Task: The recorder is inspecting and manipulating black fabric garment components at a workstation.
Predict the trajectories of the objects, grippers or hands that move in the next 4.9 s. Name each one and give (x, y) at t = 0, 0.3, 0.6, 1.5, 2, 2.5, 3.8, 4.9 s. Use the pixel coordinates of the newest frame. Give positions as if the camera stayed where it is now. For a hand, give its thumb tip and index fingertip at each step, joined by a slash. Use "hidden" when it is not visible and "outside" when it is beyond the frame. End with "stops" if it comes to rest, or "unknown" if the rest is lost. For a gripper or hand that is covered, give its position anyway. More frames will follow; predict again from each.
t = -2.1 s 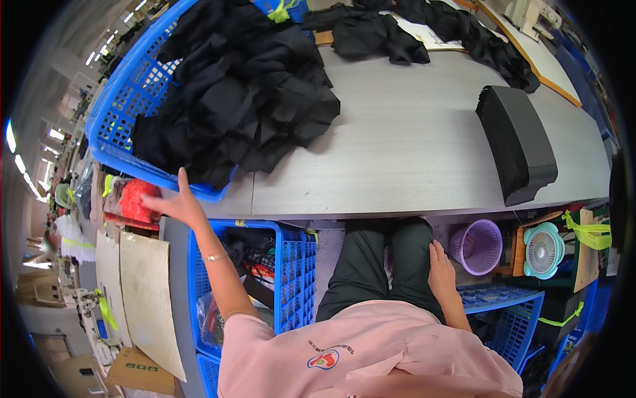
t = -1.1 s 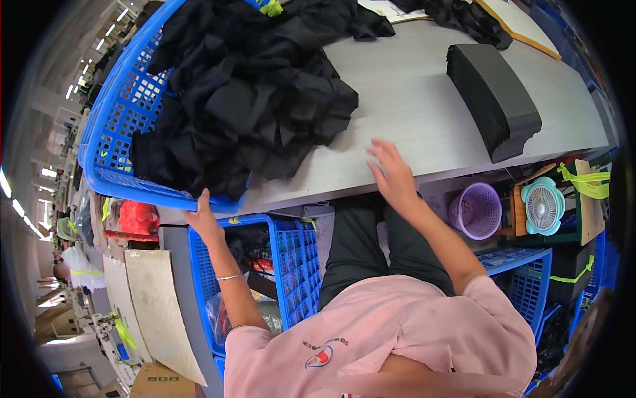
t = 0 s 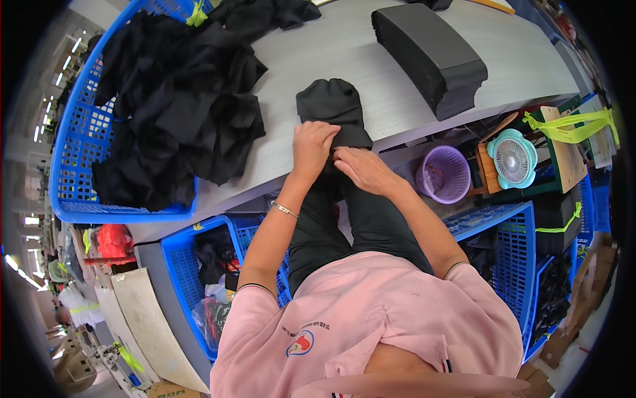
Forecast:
black fabric pouch with loop: (333, 114) (346, 108) (350, 111) (386, 168) (393, 194) (396, 200) (324, 166) (350, 216)
left hand: (335, 134)/(339, 125) (343, 135)/(349, 124) (346, 134)/(354, 123) (380, 183)/(379, 162) (361, 157)/(365, 147) (359, 173)/(362, 178) (276, 118)/(285, 123) (334, 155)/(353, 139)
right hand: (339, 170)/(338, 157) (350, 141)/(347, 134) (353, 148)/(351, 139) (377, 139)/(382, 110) (381, 189)/(395, 145) (381, 172)/(392, 146) (381, 219)/(364, 211) (335, 222)/(334, 225)

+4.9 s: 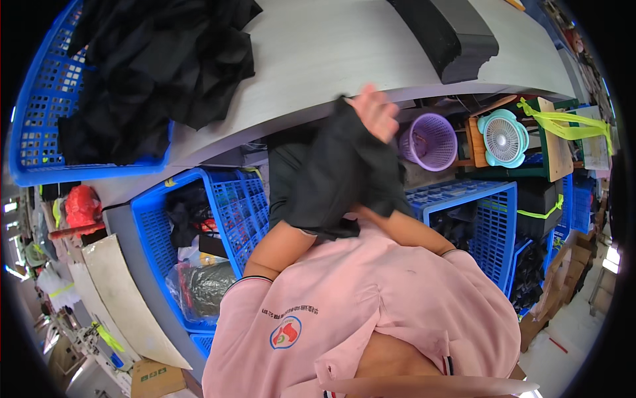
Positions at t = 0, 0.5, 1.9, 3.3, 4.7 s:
black fabric pouch with loop: (343, 169) (312, 173) (333, 159) (338, 52) (298, 44)
left hand: (335, 99)/(354, 86) (311, 114)/(314, 100) (351, 166)/(353, 142) (319, 83)/(302, 69) (289, 82)/(290, 65)
right hand: (323, 177)/(321, 180) (349, 144)/(357, 124) (374, 137)/(371, 123) (365, 87)/(351, 83) (354, 70)/(367, 63)

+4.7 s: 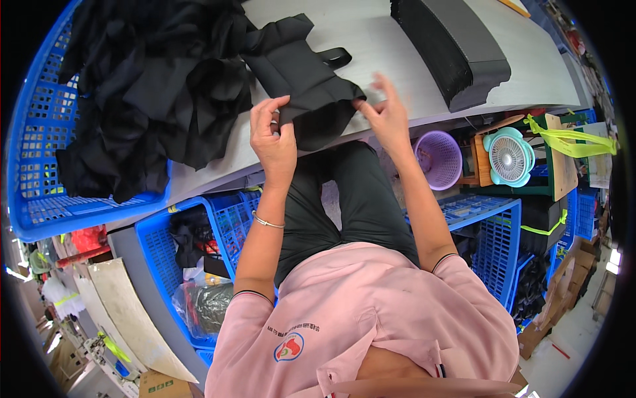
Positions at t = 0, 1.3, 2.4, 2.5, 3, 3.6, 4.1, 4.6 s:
black fabric pouch with loop: (296, 80) (326, 72) (326, 72) (327, 64) (348, 94) (375, 120) (380, 124) (371, 127)
flat dark gray insert panel: hidden (406, 128) (364, 154) (362, 148) hidden hidden hidden hidden
left hand: (288, 116)/(289, 99) (369, 159)/(394, 157) (317, 128)/(312, 104) (314, 118)/(316, 90) (349, 170)/(371, 154) (356, 173)/(357, 141) (354, 186)/(366, 154) (351, 191)/(358, 156)
right hand: (357, 100)/(371, 91) (396, 175)/(402, 169) (381, 183)/(386, 155) (379, 179)/(384, 150) (355, 130)/(356, 113) (394, 126)/(379, 115) (396, 133)/(385, 121) (390, 133)/(378, 121)

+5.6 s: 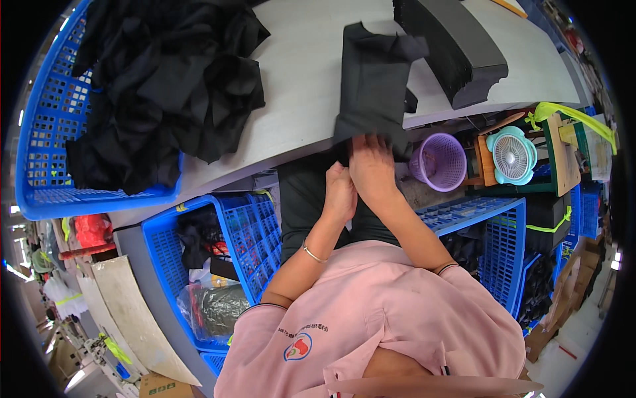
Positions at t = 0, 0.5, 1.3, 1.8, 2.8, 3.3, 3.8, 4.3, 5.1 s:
black fabric pouch with loop: (376, 90) (362, 103) (351, 107) (352, 148) (379, 191) (397, 204) (466, 238) hidden hidden
left hand: (356, 166)/(363, 164) (360, 168)/(366, 173) (359, 161)/(369, 162) (325, 161)/(338, 153) (353, 190)/(353, 172) (365, 198)/(367, 183) (364, 184)/(370, 175) (273, 146)/(265, 136) (352, 147)/(360, 135)
right hand: (350, 153)/(349, 137) (337, 150)/(344, 143) (385, 147)/(391, 137) (399, 205)/(389, 196) (397, 189)/(392, 179) (410, 198)/(417, 193) (475, 247)/(476, 245) (468, 234)/(474, 234) (349, 168)/(350, 157)

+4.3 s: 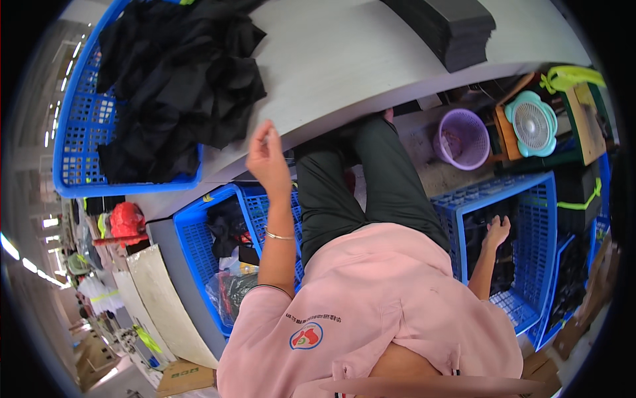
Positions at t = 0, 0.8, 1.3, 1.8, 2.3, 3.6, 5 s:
black fabric pouch with loop: hidden (325, 87) (384, 122) (388, 122) (328, 134) (376, 173) (318, 188)
left hand: (275, 129)/(268, 122) (337, 117)/(340, 104) (415, 197)/(420, 188) (375, 142)/(378, 146) (293, 79)/(305, 84) (350, 150)/(368, 149) (291, 114)/(297, 109)
right hand: (496, 214)/(503, 214) (347, 142)/(347, 131) (367, 141)/(366, 138) (359, 89)/(361, 88) (360, 191)/(352, 185) (370, 122)/(366, 140) (353, 173)/(363, 139)

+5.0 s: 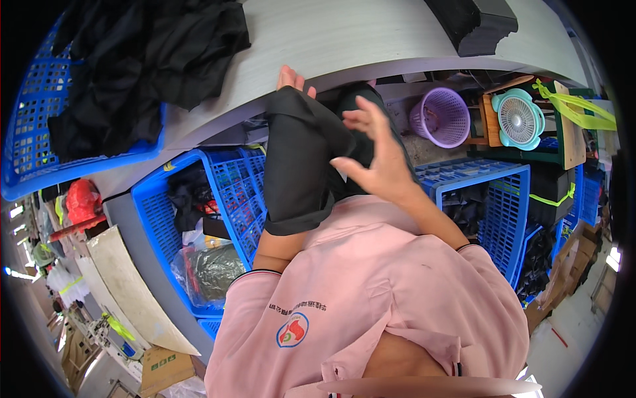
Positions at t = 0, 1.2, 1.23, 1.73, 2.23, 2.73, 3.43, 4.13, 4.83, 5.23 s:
black fabric pouch with loop: (301, 157) (315, 147) (314, 145) (322, 146) (335, 118) (317, 127) (330, 32) (349, 33) (358, 14) (353, 6)
left hand: (279, 70)/(282, 65) (293, 147)/(308, 123) (295, 147)/(310, 124) (314, 166)/(327, 143) (301, 126)/(338, 111) (283, 127)/(312, 113) (309, 86)/(307, 70) (308, 35)/(330, 30) (320, 46)/(324, 32) (331, 43)/(337, 27)
right hand: (351, 145)/(367, 108) (388, 127)/(384, 127) (384, 122)/(381, 122) (395, 96)/(389, 104) (382, 111)/(397, 81) (388, 141)/(387, 128) (398, 5)/outside (380, 62)/(373, 50) (418, 51)/(425, 47) (360, 52)/(364, 39)

